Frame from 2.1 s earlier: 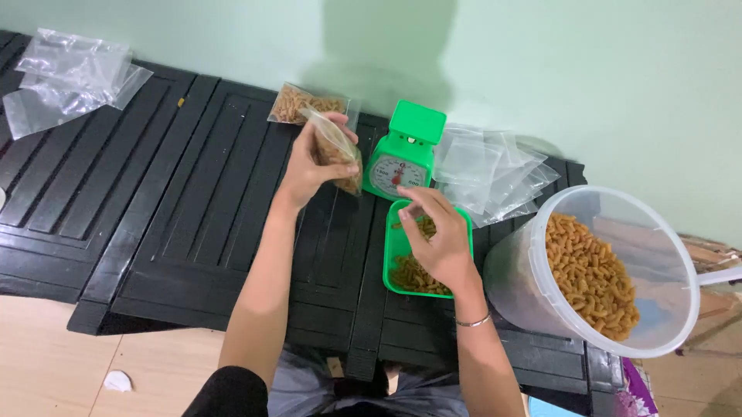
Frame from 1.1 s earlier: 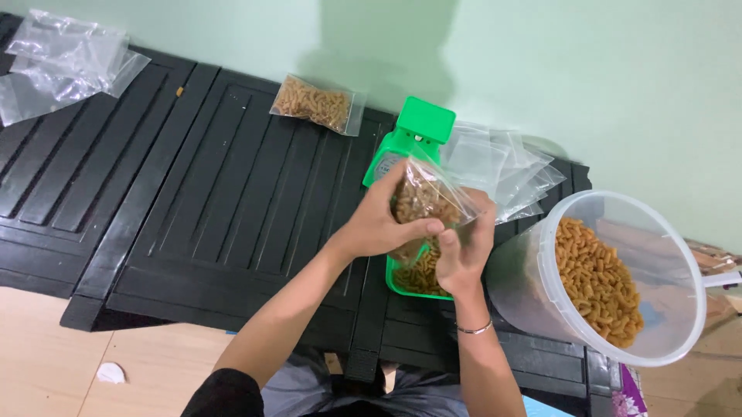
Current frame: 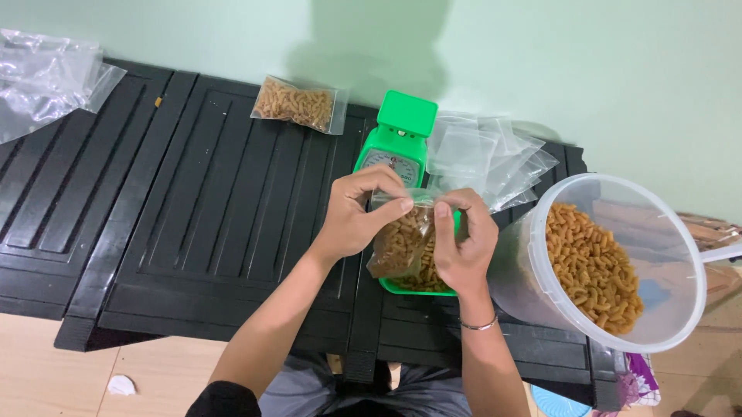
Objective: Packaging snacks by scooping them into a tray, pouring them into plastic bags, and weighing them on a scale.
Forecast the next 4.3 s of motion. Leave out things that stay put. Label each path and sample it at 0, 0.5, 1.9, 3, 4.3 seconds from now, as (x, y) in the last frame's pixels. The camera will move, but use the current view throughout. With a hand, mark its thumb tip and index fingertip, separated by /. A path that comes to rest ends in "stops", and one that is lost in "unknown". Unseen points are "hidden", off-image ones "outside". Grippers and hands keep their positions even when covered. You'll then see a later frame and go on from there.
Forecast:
clear zip bag filled with snacks: (401, 235) (400, 237) (411, 234) (415, 247) (424, 219)
left hand: (411, 200)/(412, 206) (412, 200)/(420, 205) (414, 206)/(412, 212) (421, 217)/(427, 227) (399, 189)/(403, 197)
right hand: (448, 198)/(435, 205) (437, 206)/(429, 205) (441, 204)/(436, 206) (431, 215)/(429, 221) (462, 206)/(458, 211)

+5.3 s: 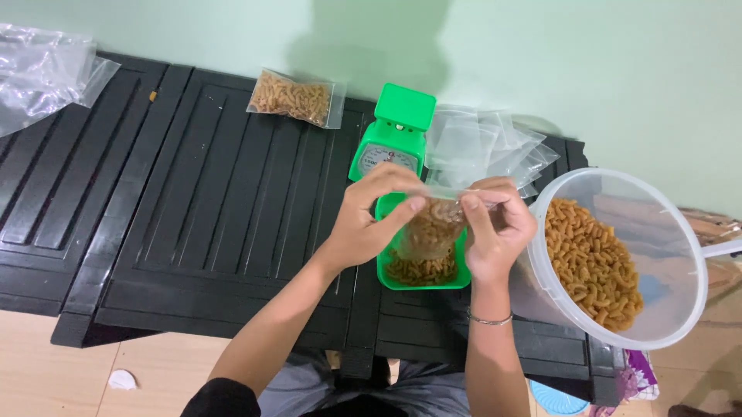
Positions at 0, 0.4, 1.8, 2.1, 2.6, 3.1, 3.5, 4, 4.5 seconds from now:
clear zip bag filled with snacks: (431, 222) (406, 207) (270, 154) (278, 151) (285, 143) (262, 138) stops
clear zip bag, nearly empty: (459, 147) (459, 147) (459, 147) (459, 147) (459, 147) (459, 149) (491, 107) (339, 153) (320, 151)
left hand: (421, 200)/(427, 192) (394, 174)/(403, 176) (251, 112)/(237, 113) (288, 152)/(242, 100) (283, 154)/(247, 101) (281, 156)/(291, 132) (280, 138)/(287, 119) (289, 135)/(335, 98) (314, 141)/(304, 94)
right hand: (464, 193)/(465, 201) (452, 197)/(446, 204) (365, 233)/(357, 234) (398, 204)/(390, 202) (435, 187)/(448, 172) (436, 181)/(440, 181) (453, 178)/(491, 145) (373, 261)/(373, 221) (416, 207)/(413, 206)

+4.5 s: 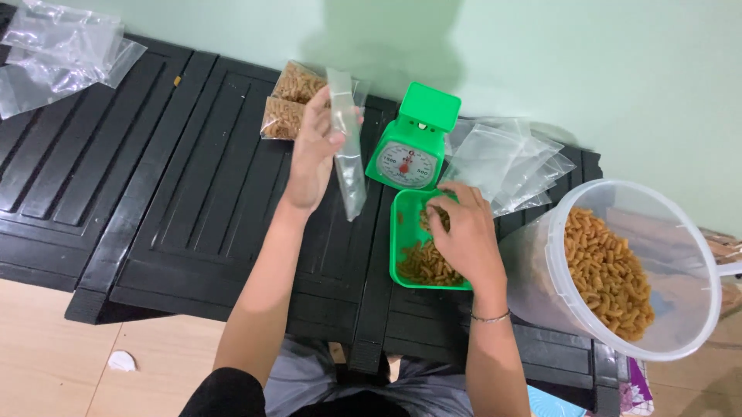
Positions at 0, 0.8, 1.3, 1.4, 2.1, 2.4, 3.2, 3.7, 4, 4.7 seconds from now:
clear zip bag, nearly empty: (345, 145) (373, 160) (356, 150) (353, 149) (368, 165) (383, 179) (351, 183) (346, 191) stops
green plastic tray: (434, 240) (432, 246) (428, 246) (409, 241) (416, 251) stops
left hand: (342, 134)/(333, 88) (365, 150)/(367, 107) (345, 138)/(348, 97) (341, 138)/(342, 94) (408, 202)/(389, 115) (412, 216)/(431, 154) (404, 208)/(416, 167) (400, 223)/(410, 181) (406, 215)/(417, 171) (396, 219)/(411, 178)
right hand: (433, 207)/(429, 207) (431, 213)/(419, 210) (457, 208)/(422, 203) (452, 207)/(417, 198) (437, 205)/(411, 204) (447, 196)/(434, 193) (406, 240)/(396, 226) (424, 204)/(422, 199) stops

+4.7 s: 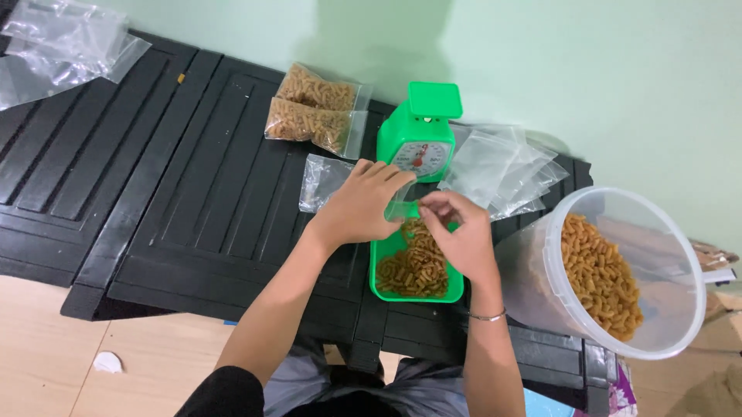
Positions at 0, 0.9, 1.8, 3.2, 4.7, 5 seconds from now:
clear zip bag, nearly empty: (354, 189) (351, 195) (352, 197) (370, 190) (347, 192) (340, 199)
left hand: (399, 219)/(415, 179) (402, 217)/(410, 172) (401, 217)/(409, 172) (420, 207)/(425, 162) (335, 127)/(359, 118) (306, 122)/(363, 119)
right hand: (425, 210)/(421, 199) (417, 226)/(414, 221) (413, 230)/(407, 222) (405, 239)/(402, 235) (422, 212)/(420, 208) (422, 210)/(418, 205)

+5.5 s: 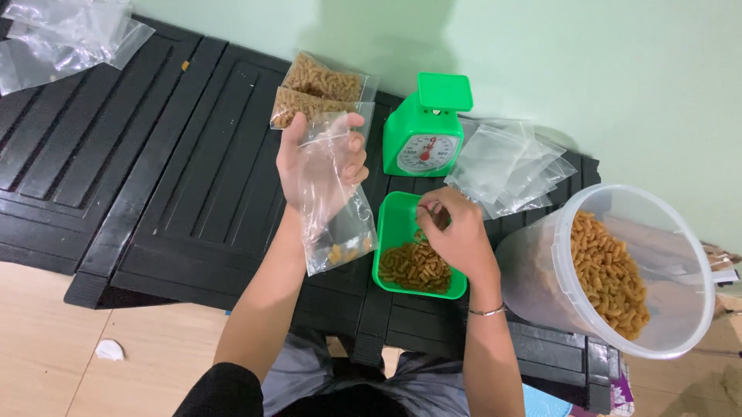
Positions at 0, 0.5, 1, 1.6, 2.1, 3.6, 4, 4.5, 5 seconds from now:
clear zip bag, nearly empty: (334, 197) (342, 189) (351, 179) (359, 168) (361, 157) (363, 164) (355, 174) (363, 176) (359, 163)
left hand: (295, 116)/(361, 117) (299, 126)/(351, 108) (302, 114)/(354, 118) (307, 110)/(354, 115) (353, 126)/(341, 112) (335, 135)/(341, 102) (330, 167)/(341, 88) (354, 189)/(346, 88) (408, 211)/(363, 100)
right hand: (422, 207)/(420, 203) (434, 196)/(431, 189) (423, 199)/(414, 196) (410, 208)/(409, 193) (422, 203)/(418, 201) (435, 197)/(427, 198) (412, 213)/(394, 209) (414, 215)/(408, 222) (397, 238)/(402, 206)

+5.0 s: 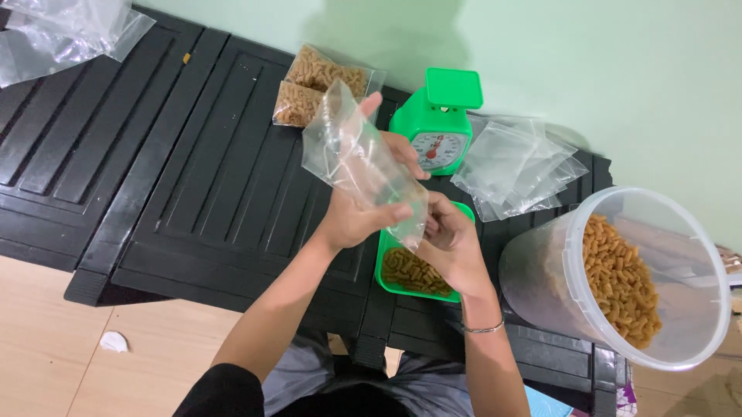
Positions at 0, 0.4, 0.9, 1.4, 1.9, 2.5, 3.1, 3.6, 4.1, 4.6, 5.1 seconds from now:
clear zip bag, nearly empty: (365, 162) (378, 152) (397, 155) (431, 196) (419, 181) (383, 187) (372, 183) (381, 190) stops
left hand: (416, 213)/(370, 97) (432, 255)/(405, 110) (443, 246)/(430, 124) (377, 183)/(423, 149) (343, 187)/(391, 142) (377, 213)/(420, 174) (385, 210)/(422, 166) (390, 214)/(426, 178) (415, 215)/(436, 168) (418, 192)/(425, 155) (418, 205)/(430, 167)
right hand: (403, 239)/(409, 206) (412, 229)/(421, 194) (422, 223)/(425, 204) (475, 210)/(458, 205) (469, 194)/(436, 196) (432, 204)/(414, 203) (436, 211)/(424, 192) (449, 198)/(437, 186) (467, 195)/(459, 182) (410, 259)/(394, 241) (407, 254)/(408, 252)

